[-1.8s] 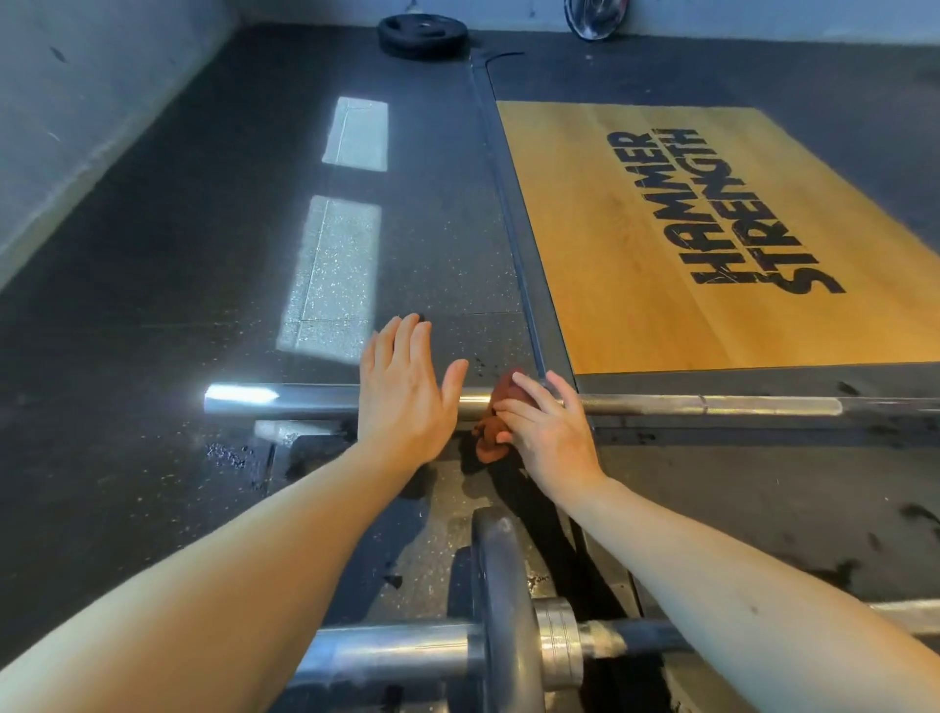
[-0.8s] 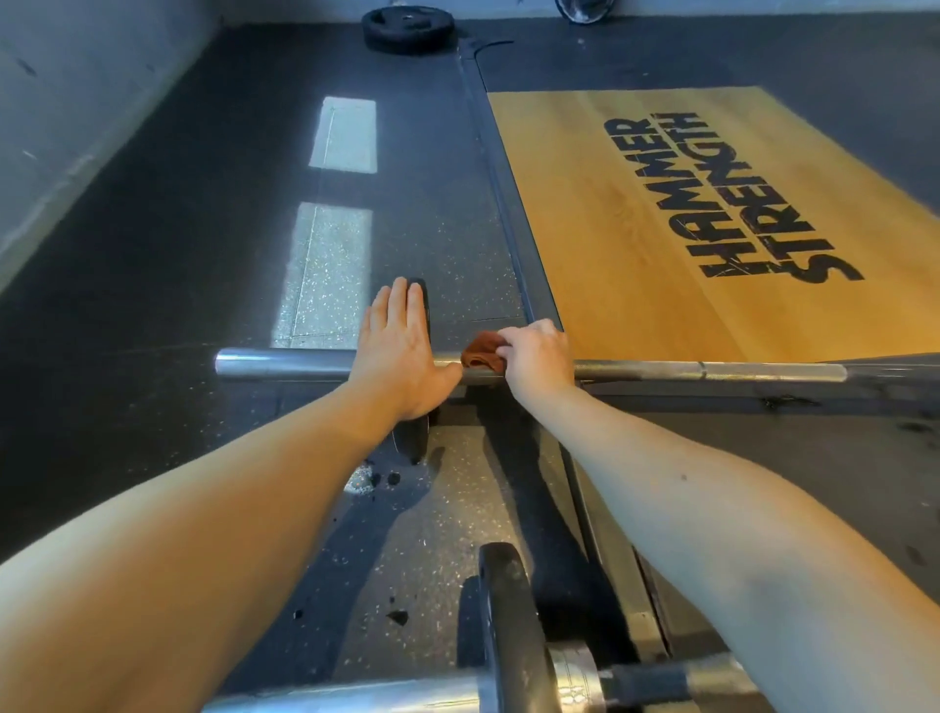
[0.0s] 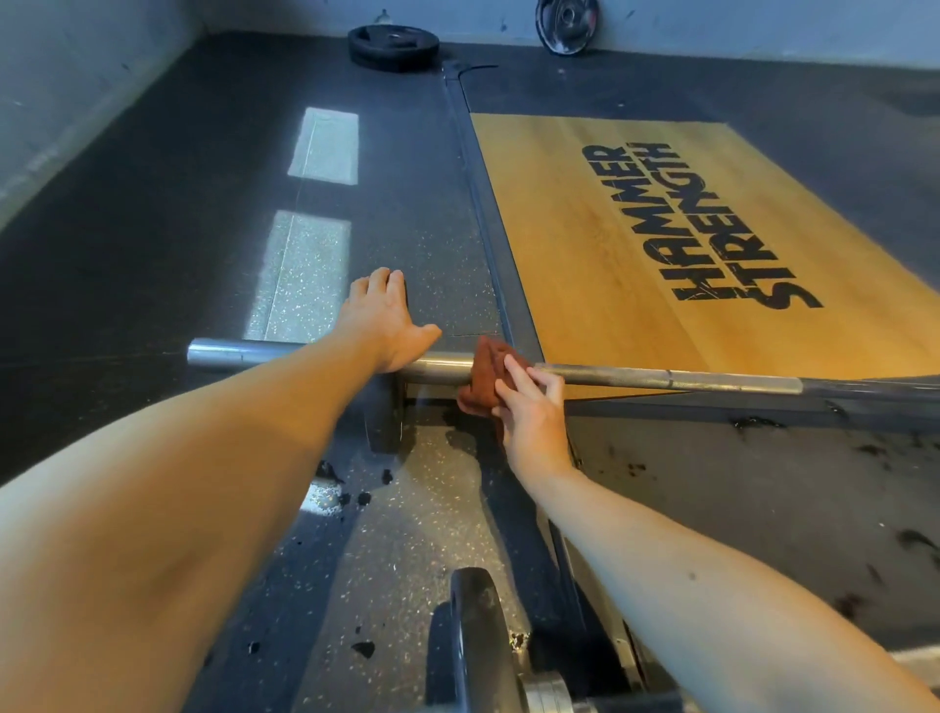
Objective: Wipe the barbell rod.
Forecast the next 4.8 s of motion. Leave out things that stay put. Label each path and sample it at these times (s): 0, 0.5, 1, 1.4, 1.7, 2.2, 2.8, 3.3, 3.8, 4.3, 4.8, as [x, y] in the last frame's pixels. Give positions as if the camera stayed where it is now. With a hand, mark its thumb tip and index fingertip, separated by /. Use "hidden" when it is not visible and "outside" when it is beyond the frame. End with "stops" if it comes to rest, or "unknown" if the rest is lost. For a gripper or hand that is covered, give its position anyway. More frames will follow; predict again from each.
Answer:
reddish-brown cloth: [486, 375] [479, 378] [515, 476] [559, 477] [610, 509] outside outside outside outside outside outside
steel barbell with black plates: [602, 376] [592, 389] [636, 421] [694, 428] [795, 454] outside outside outside outside outside outside
left hand: [433, 321]/[395, 267] [436, 366]/[395, 291] [415, 474]/[374, 387] [398, 463]/[377, 376] [419, 502]/[386, 428] outside/[601, 649] unknown
right hand: [498, 387]/[496, 361] [493, 360]/[489, 351] [538, 477]/[515, 468] [581, 456]/[571, 446] [628, 479]/[623, 467] outside unknown

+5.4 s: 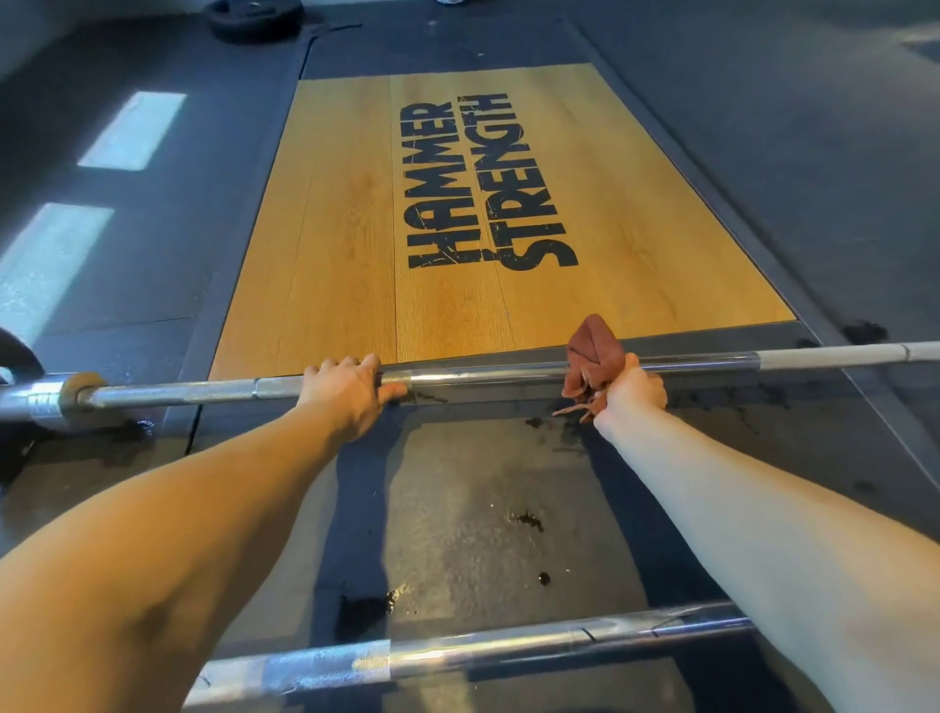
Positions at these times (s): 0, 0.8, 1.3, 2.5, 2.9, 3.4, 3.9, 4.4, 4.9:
reddish-brown cloth: [592, 360] [562, 290] [566, 290] [632, 277] [530, 293] [678, 280] [348, 309] [558, 294] [436, 393]
steel barbell with black plates: [507, 375] [493, 306] [494, 300] [506, 311] [494, 314] [507, 313] [495, 315] [499, 312] [499, 277]
left hand: [401, 380]/[369, 380] [386, 307]/[372, 319] [392, 294]/[376, 306] [401, 324]/[395, 301] [397, 340]/[390, 297] [391, 336]/[385, 296] [289, 360]/[277, 318] [349, 365]/[340, 331] [412, 416]/[399, 349]
right hand: [623, 362]/[619, 367] [566, 264]/[561, 279] [573, 267]/[573, 282] [635, 305]/[633, 274] [547, 322]/[524, 258] [671, 319]/[667, 254] [355, 341]/[320, 287] [568, 319]/[565, 263] [454, 360]/[427, 380]

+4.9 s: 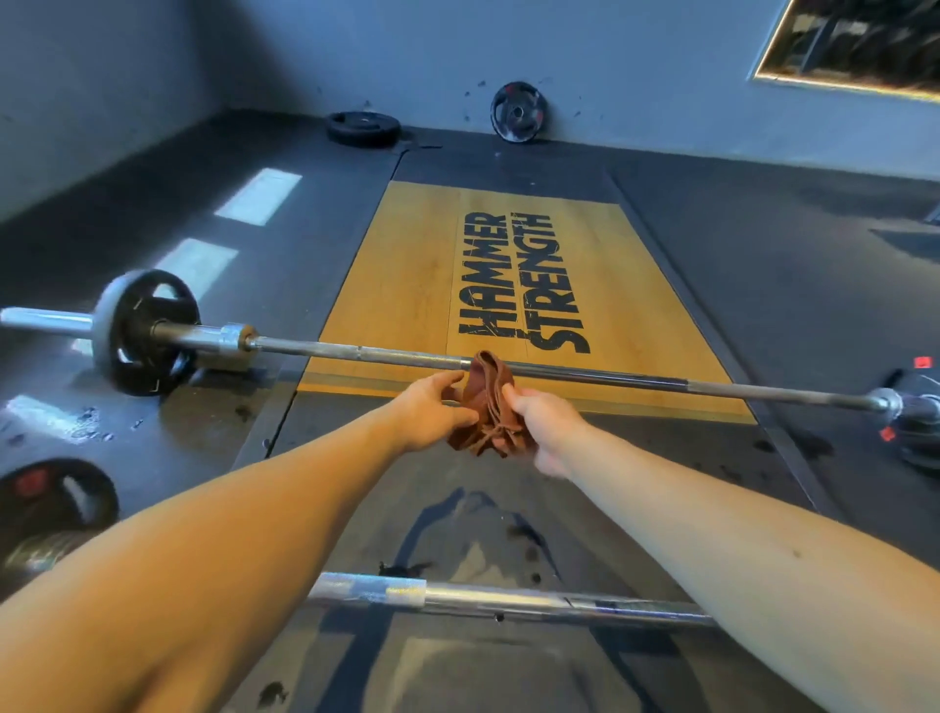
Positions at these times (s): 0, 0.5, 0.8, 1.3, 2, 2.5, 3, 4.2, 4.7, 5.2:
reddish-brown cloth: [491, 407] [367, 552] [338, 682] [205, 691] outside outside outside outside outside outside
steel barbell with red-labelled black plates: [507, 603] [507, 603] [507, 603] [507, 603] [507, 603] [507, 603] [507, 603] [507, 603] [507, 603] outside
left hand: [476, 417]/[470, 377] [368, 569]/[371, 521] [317, 675]/[298, 632] [185, 662]/[185, 601] outside outside outside outside outside outside
right hand: [507, 387]/[486, 398] [398, 535]/[396, 518] [371, 629]/[363, 624] [266, 647]/[249, 620] [52, 611]/[70, 596] outside outside outside outside outside

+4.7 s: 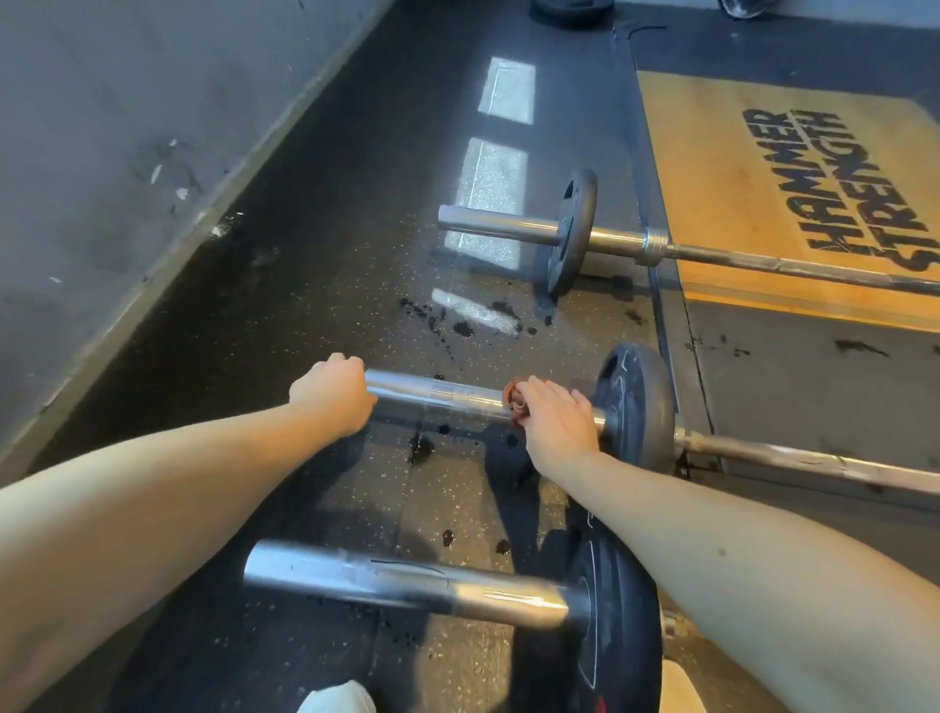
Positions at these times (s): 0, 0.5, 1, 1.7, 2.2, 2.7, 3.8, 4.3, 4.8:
reddish-brown cloth: [517, 400] [426, 381] [460, 382] [409, 379] [521, 403] [490, 399] [547, 455] [464, 406] [488, 423]
steel barbell with red-labelled black plates: [683, 440] [668, 433] [669, 434] [667, 432] [659, 433] [666, 437] [569, 443] stops
left hand: [369, 392]/[358, 381] [359, 380]/[358, 380] [358, 382]/[359, 383] [347, 385]/[362, 380] [355, 386]/[367, 376] [355, 391]/[366, 386] [506, 348]/[405, 366] [427, 394]/[386, 411] [451, 454]/[450, 432]
right hand: [524, 426]/[519, 390] [421, 399]/[415, 364] [433, 399]/[445, 370] [401, 403]/[403, 354] [511, 422]/[516, 373] [504, 411]/[500, 379] [586, 352]/[579, 348] [505, 399]/[508, 406] [521, 404]/[520, 401]

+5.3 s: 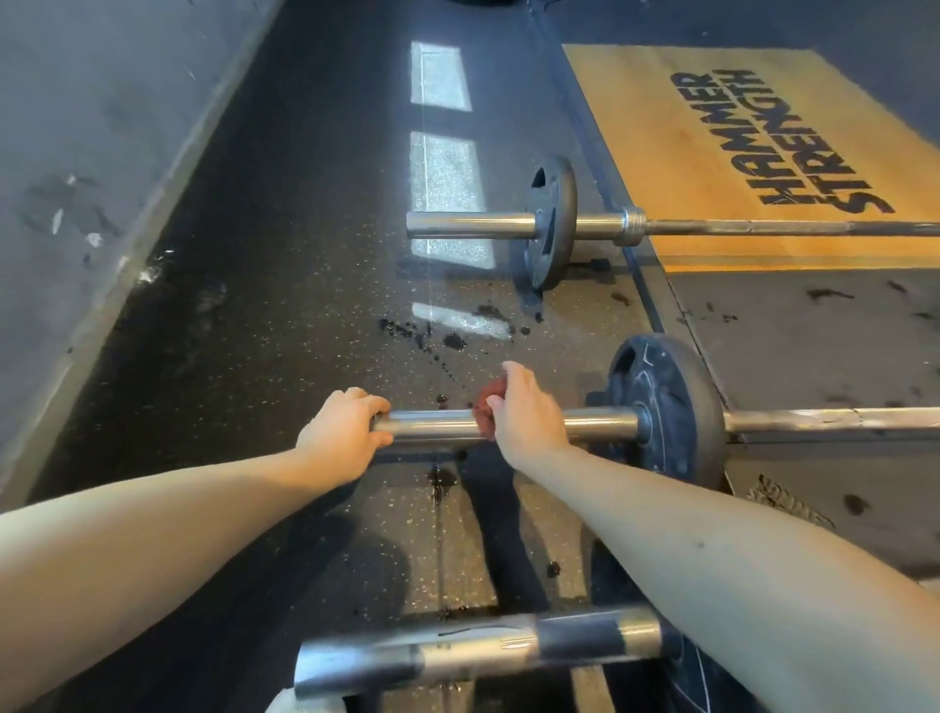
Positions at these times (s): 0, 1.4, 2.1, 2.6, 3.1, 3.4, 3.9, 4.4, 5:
reddish-brown cloth: [491, 406] [463, 395] [504, 386] [609, 393] [442, 392] [574, 397] [405, 398] [574, 405] [583, 377]
steel barbell with red-labelled black plates: [705, 422] [693, 399] [677, 386] [680, 387] [682, 371] [677, 385] [635, 380] [692, 412] [683, 370]
left hand: [388, 433]/[387, 402] [389, 427]/[392, 398] [386, 423]/[392, 398] [389, 420]/[398, 403] [389, 417]/[398, 401] [395, 418]/[401, 404] [386, 428]/[391, 399] [414, 445]/[410, 405] [414, 406]/[411, 374]
right hand: [491, 397]/[501, 370] [448, 441]/[443, 417] [475, 438]/[470, 404] [596, 444]/[592, 404] [429, 447]/[415, 410] [576, 436]/[559, 407] [423, 420]/[408, 400] [566, 450]/[556, 414] [557, 407]/[593, 354]

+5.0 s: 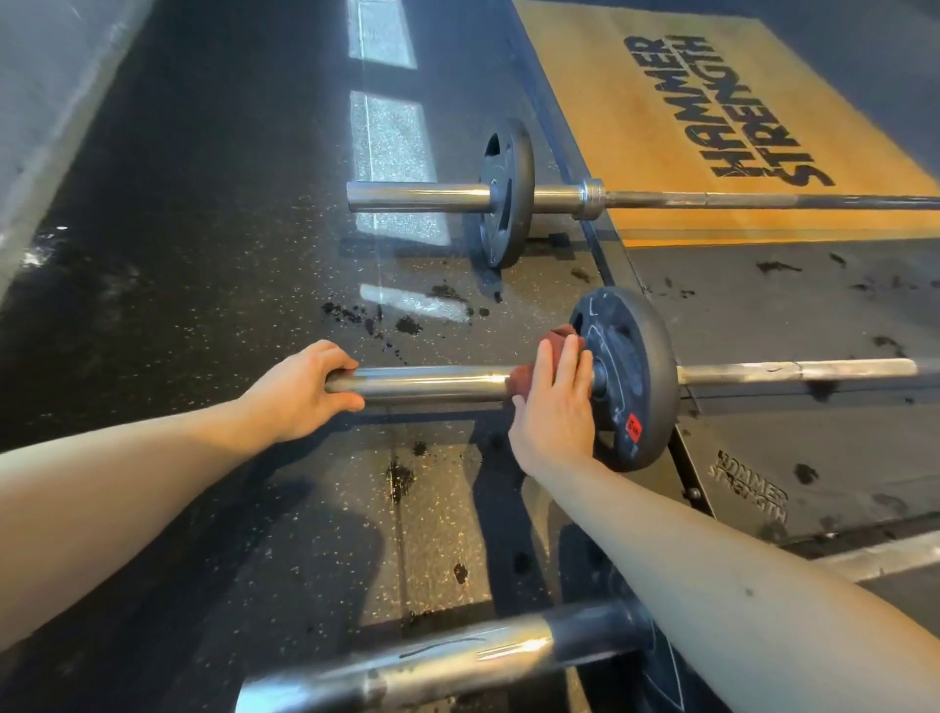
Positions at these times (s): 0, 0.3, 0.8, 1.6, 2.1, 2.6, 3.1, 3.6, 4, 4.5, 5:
reddish-brown cloth: [543, 363] [478, 340] [543, 333] [524, 332] [363, 313] [509, 335] [359, 342] [537, 381] [382, 402] [522, 402] [484, 388]
steel barbell with red-labelled black plates: [668, 376] [654, 356] [654, 341] [651, 339] [634, 334] [643, 343] [649, 346] [672, 392] [675, 404] [676, 410] [681, 523]
left hand: [360, 403]/[356, 367] [361, 371]/[353, 341] [365, 353]/[354, 324] [340, 336]/[340, 322] [313, 321]/[321, 309] [325, 333]/[325, 320] [337, 349]/[340, 335] [333, 417]/[341, 390] [333, 442]/[341, 413] [341, 442]/[345, 406] [491, 397]/[467, 316]
right hand: [518, 396]/[553, 338] [462, 381]/[457, 325] [554, 370]/[545, 308] [544, 368]/[523, 306] [354, 355]/[340, 298] [526, 368]/[510, 308] [384, 373]/[360, 322] [540, 405]/[529, 368] [366, 450]/[358, 404] [535, 428]/[513, 381] [477, 353]/[478, 344]

